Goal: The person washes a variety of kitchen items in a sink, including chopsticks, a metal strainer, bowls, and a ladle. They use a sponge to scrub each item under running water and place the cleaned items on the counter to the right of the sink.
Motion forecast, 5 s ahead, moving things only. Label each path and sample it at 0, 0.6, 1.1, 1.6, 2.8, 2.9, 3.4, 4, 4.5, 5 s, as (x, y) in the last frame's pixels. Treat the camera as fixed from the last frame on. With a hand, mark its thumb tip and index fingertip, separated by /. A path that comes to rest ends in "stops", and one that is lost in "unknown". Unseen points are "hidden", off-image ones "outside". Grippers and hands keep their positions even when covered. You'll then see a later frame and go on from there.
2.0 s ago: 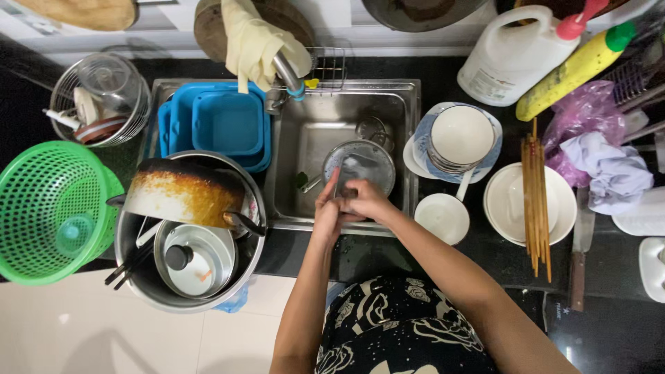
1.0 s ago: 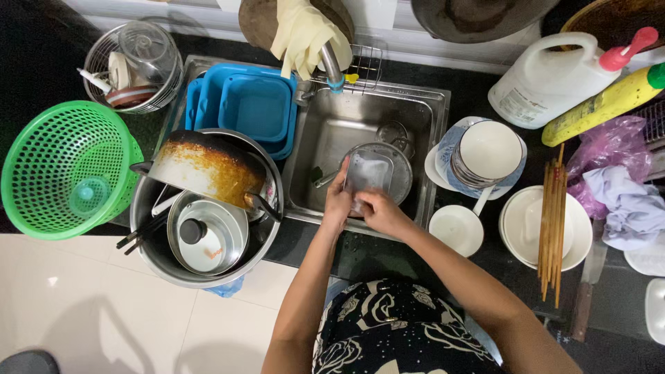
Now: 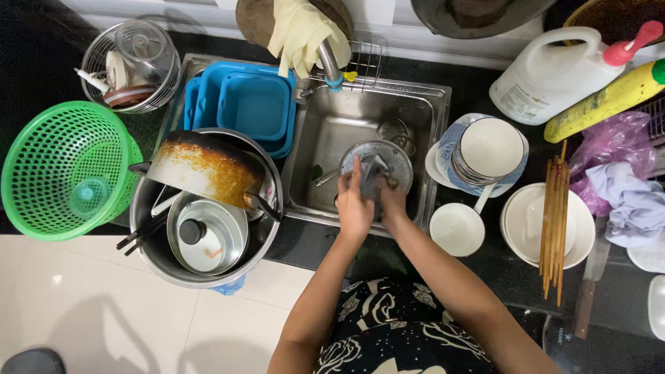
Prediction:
small rectangular metal tray: (372, 179) (367, 185) (368, 176) (366, 173) (372, 170) (368, 169) (453, 205) (599, 230) (563, 224) (565, 233)
steel wool scrubber: (390, 183) (384, 173) (387, 167) (378, 180) (450, 229) (448, 221) (453, 220) stops
left hand: (359, 200)/(355, 157) (353, 187)/(347, 157) (353, 191)/(354, 159) (351, 185)/(343, 160) (367, 195)/(390, 168) (366, 193)/(383, 160) (448, 211)/(438, 166) (381, 200)/(382, 188) (343, 195)/(344, 184) (344, 190)/(325, 175)
right hand: (378, 178)/(380, 180) (384, 182)/(379, 168) (384, 173)/(394, 162) (369, 188)/(369, 173) (451, 240)/(466, 208) (449, 236)/(464, 203) (477, 209)/(482, 197) (619, 255)/(662, 233) (588, 233)/(616, 229) (366, 174)/(381, 162)

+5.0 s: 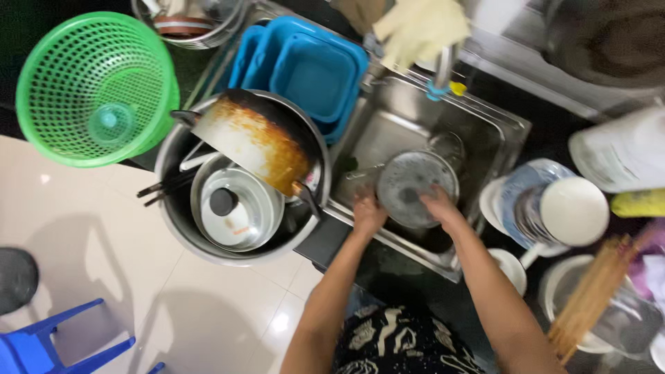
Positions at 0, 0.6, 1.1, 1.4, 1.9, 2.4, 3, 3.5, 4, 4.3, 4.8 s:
steel wool scrubber: (511, 275) (511, 275) (511, 275) (511, 275) (511, 275) (511, 275) (511, 275) (511, 275) (504, 280) (500, 283) (476, 240)
bunch of metal spoons: hidden hidden hidden hidden hidden (401, 205) (418, 196) (403, 201) (411, 208) (411, 203) (414, 201)
left hand: (387, 200)/(370, 179) (414, 213)/(406, 197) (466, 273)/(463, 254) (480, 293)/(477, 272) (442, 273)/(449, 266) (398, 222)/(404, 214) (394, 190)/(411, 193) (411, 195)/(419, 195) (420, 198)/(424, 198) (424, 205)/(425, 198) (434, 205)/(434, 197)
right hand: (418, 192)/(435, 182) (413, 202)/(425, 185) (422, 194)/(429, 186) (412, 197)/(424, 184) (389, 210)/(392, 209) (395, 199)/(394, 199) (422, 213)/(422, 196) (426, 227)/(433, 203) (505, 261)/(505, 257) (498, 300)/(506, 270) (479, 243)/(480, 230)

